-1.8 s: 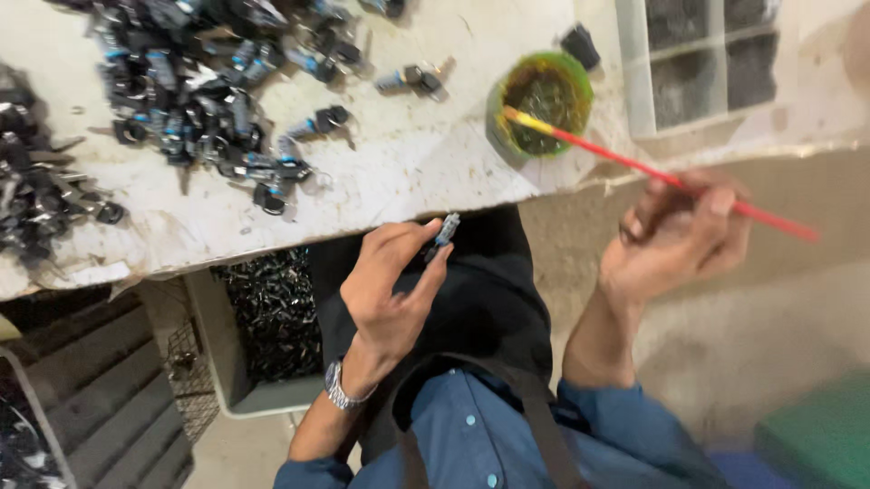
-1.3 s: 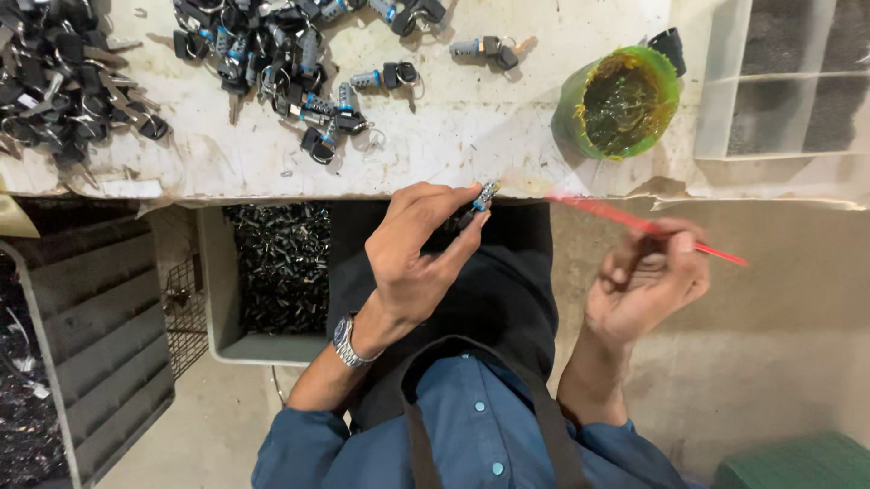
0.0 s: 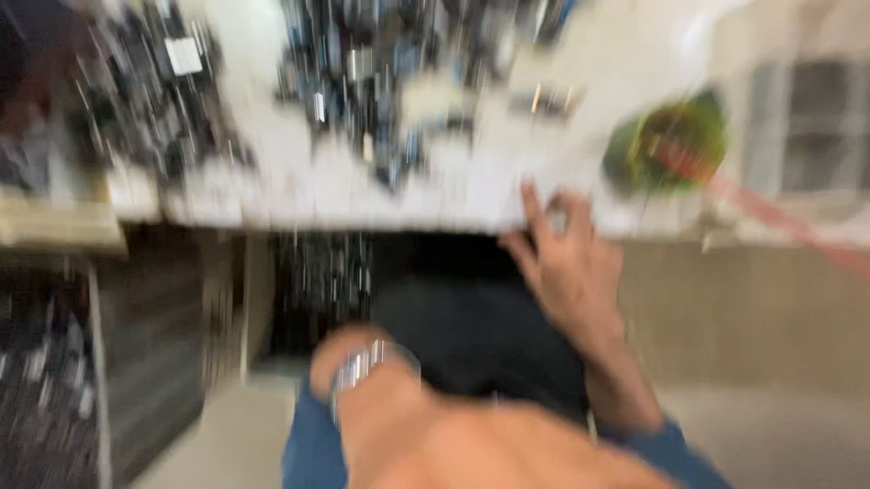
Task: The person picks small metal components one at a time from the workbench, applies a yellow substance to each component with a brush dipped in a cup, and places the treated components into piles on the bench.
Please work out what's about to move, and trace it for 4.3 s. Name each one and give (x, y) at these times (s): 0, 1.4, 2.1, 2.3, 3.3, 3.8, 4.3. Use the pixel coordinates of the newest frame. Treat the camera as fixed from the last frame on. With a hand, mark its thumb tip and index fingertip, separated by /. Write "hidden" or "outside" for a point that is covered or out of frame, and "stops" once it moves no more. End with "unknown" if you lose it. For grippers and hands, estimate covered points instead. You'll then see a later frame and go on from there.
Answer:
red-handled brush: (768, 211) (768, 211) (768, 211) (768, 211) (676, 265) (776, 240) (763, 214)
grey-blue lock cylinder with keys: (443, 126) (470, 191) (540, 267) (547, 264) (533, 240) (495, 248) hidden
left hand: outside (476, 206)/(468, 177) (541, 274)/(539, 249) (544, 272)/(546, 254) (533, 254)/(525, 226) (486, 256)/(474, 233) (432, 172)/(407, 146)
right hand: (499, 239)/(518, 176) (568, 243)/(570, 231) (556, 263)/(570, 257) (557, 272)/(574, 264) (749, 277)/(705, 279) (845, 284)/(772, 265) (569, 235)/(572, 226)

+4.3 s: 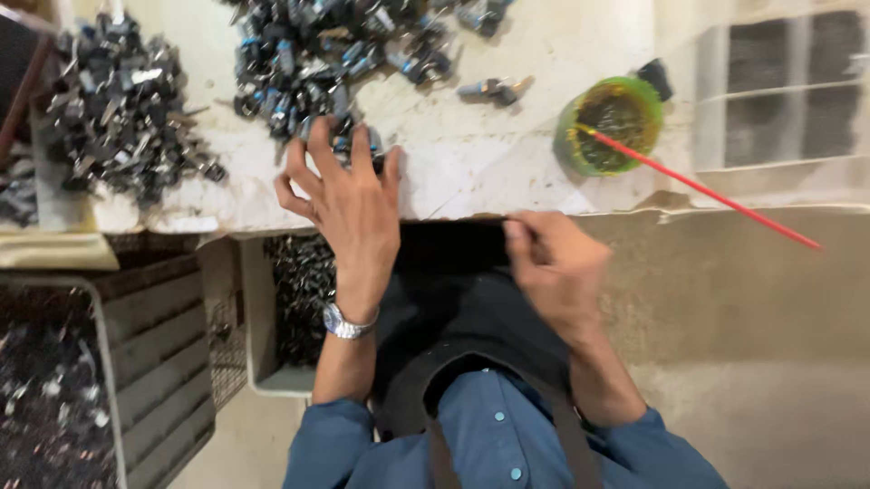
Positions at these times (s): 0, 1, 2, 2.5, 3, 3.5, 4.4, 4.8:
grey-blue lock cylinder with keys: (375, 152) (482, 227) (492, 227) (499, 222) (494, 214) (440, 204) (455, 224) (469, 227)
left hand: (393, 166)/(365, 143) (485, 247)/(472, 212) (477, 246)/(475, 223) (491, 236)/(489, 211) (481, 236)/(468, 208) (452, 220)/(438, 190) (462, 236)/(447, 211) (474, 241)/(461, 216)
right hand: (526, 216)/(529, 208) (505, 212)/(506, 212) (513, 227)/(517, 215) (514, 222)/(521, 215) (531, 214)/(531, 199) (501, 220)/(504, 194) (495, 238)/(497, 198) (503, 240)/(504, 231)

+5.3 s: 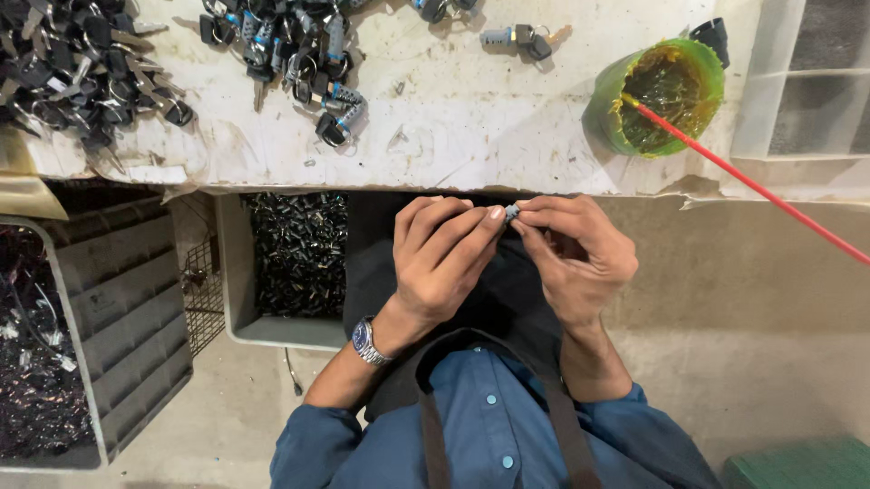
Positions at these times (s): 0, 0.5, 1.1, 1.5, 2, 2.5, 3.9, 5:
red-handled brush: (748, 181) (748, 181) (781, 205) (647, 229) (748, 211) (745, 187) stops
grey-blue lock cylinder with keys: (508, 215) (518, 214) (505, 209) (497, 205) (446, 201) hidden hidden hidden
grey-blue lock cylinder with keys: (339, 125) (339, 125) (339, 125) (339, 125) (339, 125) (330, 110) (441, 185) (511, 209)
left hand: (498, 229)/(497, 210) (505, 231)/(508, 211) (504, 224)/(497, 196) (502, 218)/(490, 189) (443, 210)/(425, 187) (352, 138)/(349, 112) (441, 200)/(431, 164) (497, 231)/(499, 205)
right hand: (519, 220)/(531, 213) (529, 224)/(543, 217) (833, 247)/(782, 224) (718, 250)/(688, 237) (800, 265)/(754, 235) (568, 212)/(596, 178) (531, 191)/(538, 185) (524, 219)/(537, 210)

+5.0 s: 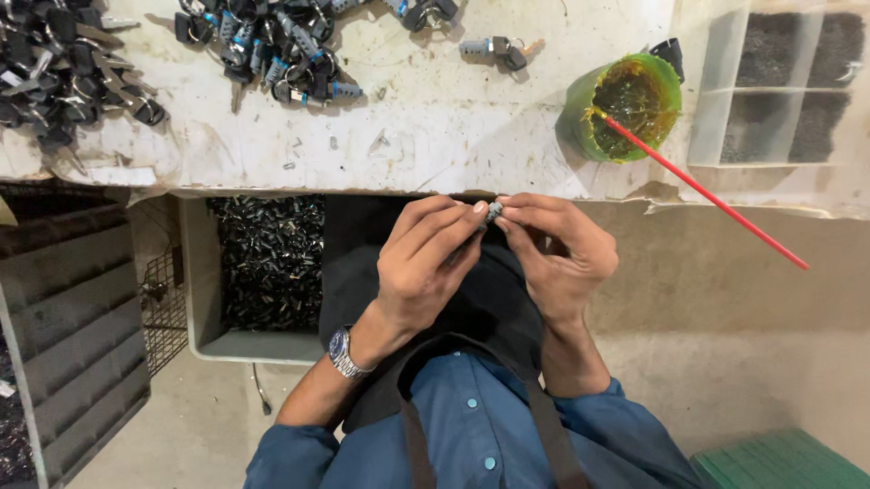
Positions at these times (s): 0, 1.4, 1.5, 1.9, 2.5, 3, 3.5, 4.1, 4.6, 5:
red-handled brush: (700, 189) (634, 231) (611, 230) (665, 163) (698, 189) (698, 189) (698, 189) (636, 222) (633, 224) (682, 153)
grey-blue lock cylinder with keys: (491, 212) (477, 198) (478, 200) hidden hidden hidden hidden hidden hidden hidden
grey-blue lock cylinder with keys: hidden hidden hidden hidden (324, 151) (486, 227) (491, 230) (480, 202) (472, 201) (315, 210)
left hand: (478, 232)/(481, 206) (480, 215)/(471, 183) (481, 216)/(474, 184) (316, 219)/(279, 198) (325, 153)/(325, 119) (485, 242)/(480, 208) (485, 242)/(483, 216) (484, 216)/(473, 187) (477, 215)/(465, 186) (331, 220)/(312, 192)
right hand: (503, 221)/(515, 213) (674, 255)/(655, 236) (665, 258)/(645, 239) (701, 199)/(684, 183) (481, 211)/(490, 162) (505, 221)/(512, 213) (542, 212)/(553, 206) (708, 244)/(670, 229) (686, 249)/(649, 233) (742, 229)/(695, 200)

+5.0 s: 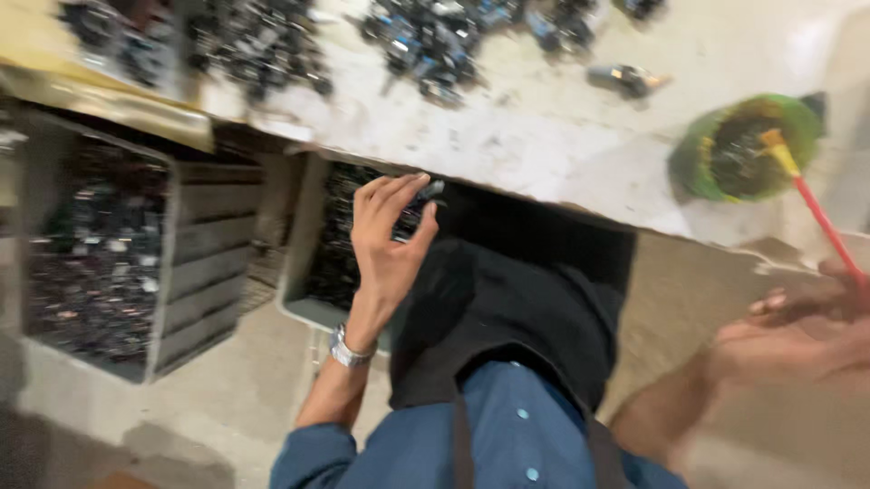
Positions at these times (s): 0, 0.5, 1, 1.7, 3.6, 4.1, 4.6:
red-handled brush: (820, 217) (806, 243) stops
grey-blue lock cylinder with keys: (621, 80) (621, 80) (621, 80) (629, 72) (548, 117) stops
left hand: (438, 204)/(431, 175) (441, 123)/(456, 95) outside (460, 95)/(487, 42) unknown
right hand: outside/(827, 274) (702, 244)/(679, 240) (617, 220)/(616, 210) (576, 124)/(636, 69) outside outside outside

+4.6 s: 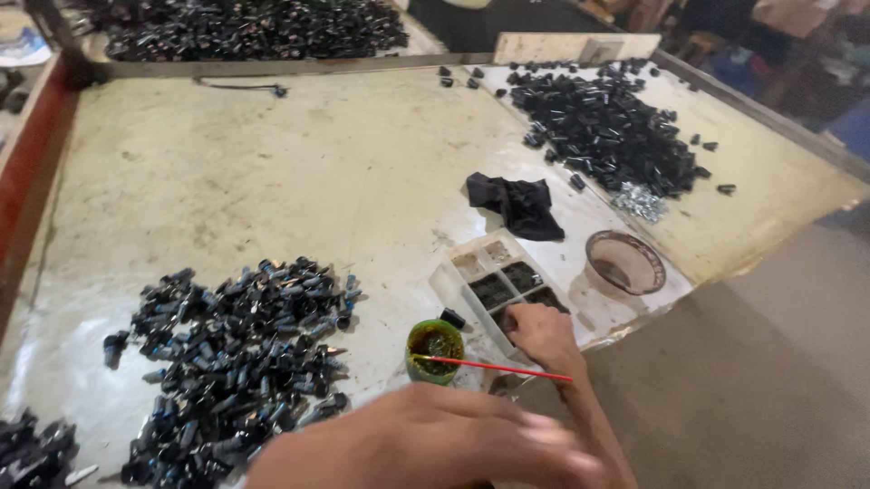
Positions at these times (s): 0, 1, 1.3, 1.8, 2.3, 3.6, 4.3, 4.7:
grey-blue lock cylinder with keys: (325, 409) (325, 409) (325, 409) (287, 442) (307, 451) (399, 477) (402, 477) (383, 470)
left hand: outside/(572, 456) (290, 445)/(285, 434) (293, 446)/(284, 435) (314, 408)/(304, 398) (345, 423)/(339, 409) (395, 487)/(380, 461) (396, 487)/(383, 463) (383, 477)/(371, 454)
right hand: (511, 332)/(512, 327) (397, 464)/(397, 452) (377, 439)/(372, 426) (389, 432)/(392, 423) (395, 435)/(389, 421) (410, 468)/(412, 458) (413, 468)/(416, 454) (428, 430)/(430, 419)

